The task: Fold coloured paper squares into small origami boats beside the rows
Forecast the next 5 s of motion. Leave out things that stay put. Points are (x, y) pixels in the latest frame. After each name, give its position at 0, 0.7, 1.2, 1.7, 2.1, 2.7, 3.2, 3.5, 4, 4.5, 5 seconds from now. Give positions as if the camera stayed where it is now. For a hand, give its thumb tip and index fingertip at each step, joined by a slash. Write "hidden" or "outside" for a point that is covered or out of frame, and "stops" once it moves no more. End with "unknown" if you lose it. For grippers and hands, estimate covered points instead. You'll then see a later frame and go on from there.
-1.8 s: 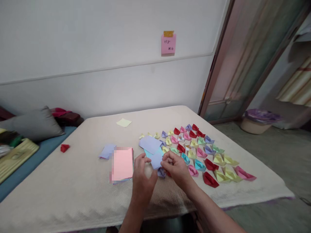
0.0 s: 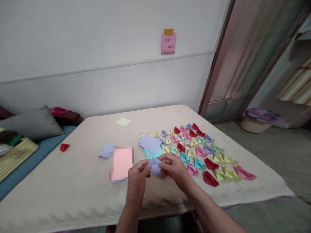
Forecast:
left hand: (152, 164)/(153, 160) (151, 168)/(153, 168) (151, 167)/(148, 166) (157, 166)/(157, 168) (156, 166)/(155, 173) (157, 167)/(156, 173) (157, 168)/(156, 174) (158, 168)/(155, 176) (158, 168)/(157, 163) (154, 166)/(152, 162) (161, 171)/(156, 159)
right hand: (158, 163)/(159, 162) (163, 165)/(160, 166) (161, 167)/(159, 158) (159, 164)/(159, 169) (161, 161)/(161, 162) (161, 164)/(159, 162) (161, 164)/(156, 164) (159, 165)/(159, 169) (159, 164)/(157, 169) (161, 163)/(157, 163) (160, 162)/(156, 163)

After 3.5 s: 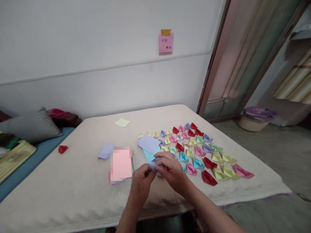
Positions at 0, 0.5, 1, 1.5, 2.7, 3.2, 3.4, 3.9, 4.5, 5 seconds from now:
left hand: (156, 169)/(154, 177) (156, 169)/(156, 164) (153, 167)/(150, 162) (159, 172)/(154, 160) (152, 166)/(155, 163) (149, 165)/(153, 166) (146, 164)/(148, 167) (152, 166)/(155, 169) (154, 166)/(156, 167) (148, 163)/(146, 160)
right hand: (158, 166)/(157, 169) (158, 165)/(156, 170) (159, 164)/(156, 164) (159, 163)/(154, 164) (159, 162)/(158, 162) (157, 166)/(156, 162) (155, 167)/(155, 166) (156, 166)/(157, 169) (158, 166)/(158, 165) (159, 165)/(157, 163)

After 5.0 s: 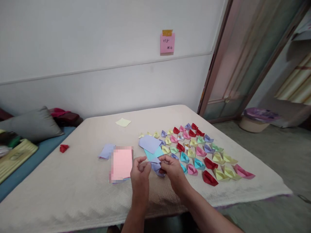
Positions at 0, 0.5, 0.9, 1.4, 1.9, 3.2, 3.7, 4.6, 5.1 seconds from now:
lavender origami paper boat: (155, 164) (155, 170) (156, 171) (156, 170) (160, 168) (200, 181) stops
lavender paper sheet: (150, 144) (150, 144) (150, 144) (150, 144) (150, 144) (150, 144) (150, 144) (148, 143) (144, 162)
left hand: (149, 162)/(147, 160) (150, 168)/(149, 161) (152, 169)/(152, 173) (153, 167)/(153, 175) (158, 169)/(157, 176) (194, 184)/(196, 190) (150, 156)/(151, 161) (144, 160)/(143, 160) (137, 159)/(138, 160)
right hand: (160, 165)/(158, 163) (159, 169)/(157, 167) (160, 169)/(156, 167) (161, 167)/(157, 165) (185, 140)/(186, 144) (203, 138)/(202, 141) (170, 150)/(170, 149) (152, 147)/(151, 141) (148, 184)/(142, 182)

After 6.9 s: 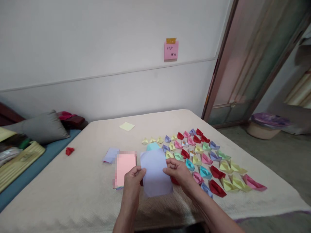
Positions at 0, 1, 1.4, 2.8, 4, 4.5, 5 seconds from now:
lavender paper sheet: (156, 172) (154, 175) (153, 169) (151, 164) (157, 166) (155, 165) (155, 164)
left hand: (148, 169)/(146, 174) (148, 173)/(149, 174) (147, 176)/(150, 175) (150, 171)/(142, 160) (158, 173)/(145, 160) (148, 170)/(135, 160) (147, 169)/(144, 163)
right hand: (163, 168)/(166, 168) (170, 169)/(165, 165) (165, 171)/(161, 162) (164, 175)/(158, 174) (163, 170)/(166, 165) (160, 175)/(160, 159) (159, 176)/(157, 165)

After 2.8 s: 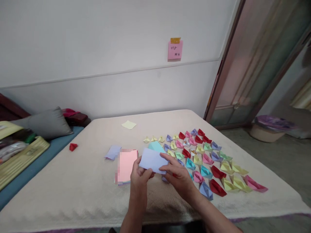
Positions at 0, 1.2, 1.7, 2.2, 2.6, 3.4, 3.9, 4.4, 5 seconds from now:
lavender paper sheet: (154, 161) (159, 164) (157, 162) (157, 161) (164, 166) (162, 159) (161, 160) (160, 162) (158, 163)
left hand: (152, 167)/(144, 157) (160, 170)/(147, 157) (150, 167)/(138, 156) (149, 165)/(146, 160) (155, 170)/(156, 168) (157, 170)/(159, 168) (158, 170)/(158, 172) (160, 170)/(156, 165) (161, 170)/(162, 171)
right hand: (166, 172)/(160, 171) (164, 167)/(168, 163) (161, 172)/(162, 156) (160, 172)/(159, 162) (165, 172)/(165, 159) (166, 168)/(167, 171) (164, 165)/(168, 169) (165, 167)/(168, 169) (162, 168)/(164, 160)

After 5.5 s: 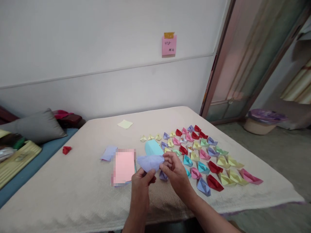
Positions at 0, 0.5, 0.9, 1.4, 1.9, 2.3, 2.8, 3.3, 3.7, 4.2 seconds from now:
lavender paper sheet: (151, 162) (151, 164) (154, 165) (153, 168) (154, 169) (155, 171) (156, 170) stops
left hand: (155, 169)/(155, 172) (155, 168)/(156, 172) (158, 171)/(158, 175) (154, 169)/(155, 171) (150, 170)/(143, 159) (151, 173)/(146, 171) (150, 171)/(148, 167) (149, 172)/(150, 173) (150, 171)/(147, 172) (155, 171)/(147, 160)
right hand: (161, 165)/(164, 156) (160, 165)/(163, 159) (160, 166)/(163, 165) (160, 167)/(160, 166) (161, 167)/(161, 166) (161, 169)/(161, 169) (162, 167)/(163, 165) (165, 168)/(163, 169) (162, 168)/(167, 169) (160, 169)/(162, 155)

